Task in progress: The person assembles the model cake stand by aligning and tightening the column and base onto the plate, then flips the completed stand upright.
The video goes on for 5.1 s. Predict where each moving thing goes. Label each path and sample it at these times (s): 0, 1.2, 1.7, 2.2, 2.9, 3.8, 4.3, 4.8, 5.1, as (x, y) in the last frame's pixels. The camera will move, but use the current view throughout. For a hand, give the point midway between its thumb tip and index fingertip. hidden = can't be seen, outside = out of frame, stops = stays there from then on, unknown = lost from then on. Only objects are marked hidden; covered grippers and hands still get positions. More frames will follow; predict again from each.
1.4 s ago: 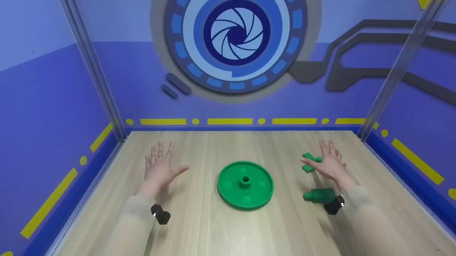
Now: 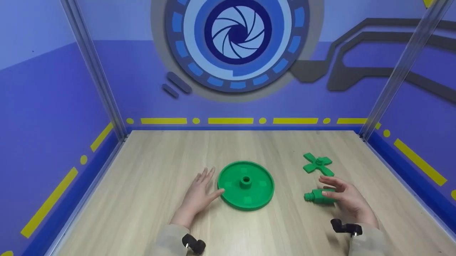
green cylindrical column: (319, 196) (321, 196) (320, 193) (311, 187) (293, 178) (259, 166) (252, 167) (249, 170) (248, 171)
right hand: (322, 186) (321, 197) (321, 195) (313, 188) (296, 177) (263, 164) (255, 165) (253, 168) (252, 169)

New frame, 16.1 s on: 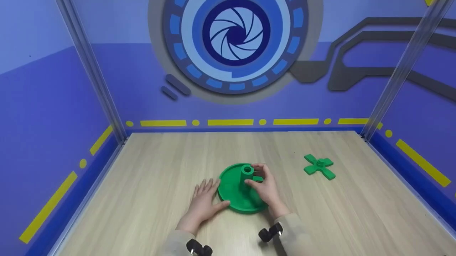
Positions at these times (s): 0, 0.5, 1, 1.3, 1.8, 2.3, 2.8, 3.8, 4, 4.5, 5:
right hand: (251, 174) (252, 173) (251, 174) (251, 174) (251, 175) (251, 172) (251, 173) (251, 173) (252, 173) (271, 168) (303, 160)

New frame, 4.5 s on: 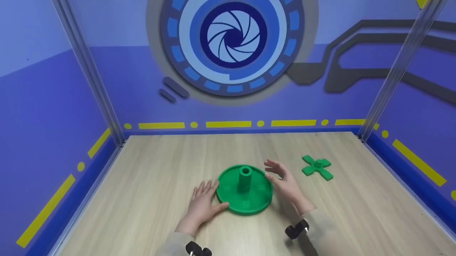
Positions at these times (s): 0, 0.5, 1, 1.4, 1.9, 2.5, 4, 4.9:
green cross-shaped base: (316, 166) (316, 166) (316, 166) (316, 166) (317, 166) (316, 167) (290, 160) (268, 158)
right hand: (269, 169) (301, 161) (324, 161) (328, 168) (326, 174) (326, 174) (304, 166) (286, 160)

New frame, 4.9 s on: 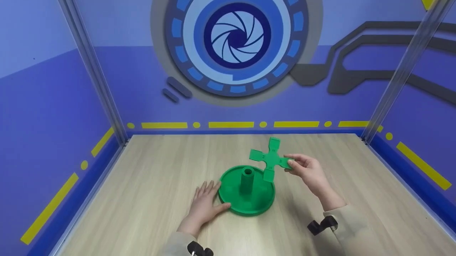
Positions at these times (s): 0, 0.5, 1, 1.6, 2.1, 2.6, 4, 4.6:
green cross-shaped base: (271, 159) (258, 160) (251, 164) (250, 164) (250, 165) (248, 168) stops
right hand: (288, 162) (274, 160) (268, 163) (265, 164) (265, 165) (264, 168) (263, 175) (259, 180)

